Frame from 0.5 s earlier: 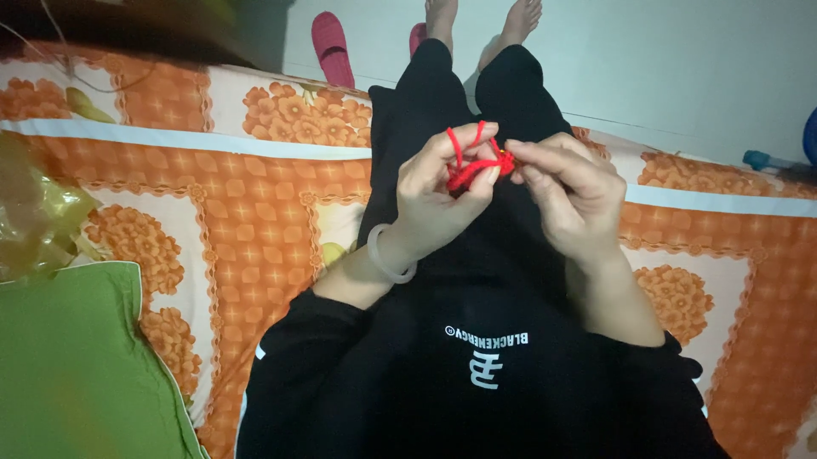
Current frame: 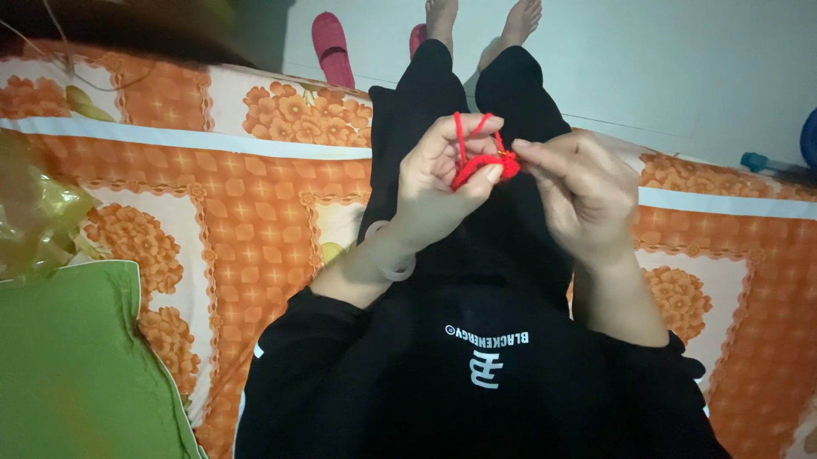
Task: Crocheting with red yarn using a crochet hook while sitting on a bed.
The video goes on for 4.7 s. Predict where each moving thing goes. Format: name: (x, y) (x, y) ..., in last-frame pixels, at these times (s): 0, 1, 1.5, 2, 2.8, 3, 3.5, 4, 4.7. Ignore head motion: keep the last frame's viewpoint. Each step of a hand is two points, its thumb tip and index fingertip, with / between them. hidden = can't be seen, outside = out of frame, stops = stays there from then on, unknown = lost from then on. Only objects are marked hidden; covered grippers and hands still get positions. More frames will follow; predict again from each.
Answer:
gold crochet hook: (508, 153) (508, 154) (516, 157) (511, 154) (499, 158) (535, 160) (527, 144) (531, 151) (556, 192)
red yarn crochet piece: (485, 166) (485, 165) (475, 162) (481, 170) (476, 169) (472, 172) (461, 164) (463, 164) (480, 192)
left hand: (502, 168)/(497, 120) (501, 165)/(503, 144) (499, 160)/(496, 119) (510, 167)/(502, 126) (504, 168)/(499, 121) (477, 146)/(469, 106) (457, 139)/(443, 95) (471, 151)/(452, 108) (481, 171)/(477, 128)
right hand: (534, 154)/(521, 143) (534, 159)/(514, 146) (534, 160)/(520, 143) (532, 159)/(515, 149) (520, 165)/(509, 153) (636, 145)/(625, 111) (540, 158)/(533, 133) (503, 175)/(497, 156) (592, 258)/(567, 192)

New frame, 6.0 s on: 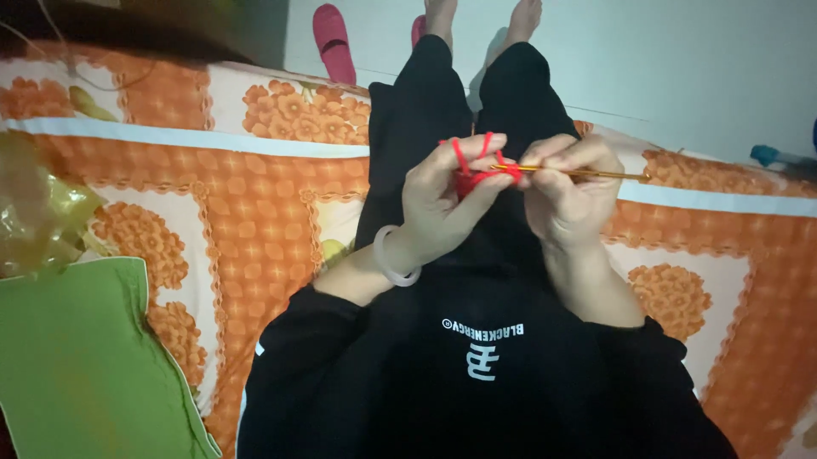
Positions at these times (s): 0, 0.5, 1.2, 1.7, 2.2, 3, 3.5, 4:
gold crochet hook: (569, 172) (557, 198) (556, 197) (559, 167) (559, 195) (556, 179) (557, 202) (567, 178)
left hand: (508, 180)/(498, 136) (499, 178)/(487, 122) (504, 169)/(487, 130) (487, 168)/(476, 113) (485, 170)/(468, 163) (490, 174)/(442, 102) (490, 175)/(453, 98) (490, 180)/(459, 106)
right hand: (531, 172)/(553, 169) (509, 179)/(527, 181) (519, 181)/(530, 178) (531, 160)/(544, 158) (513, 173)/(530, 175) (520, 166)/(531, 166) (516, 182)/(529, 178) (525, 175)/(534, 167)

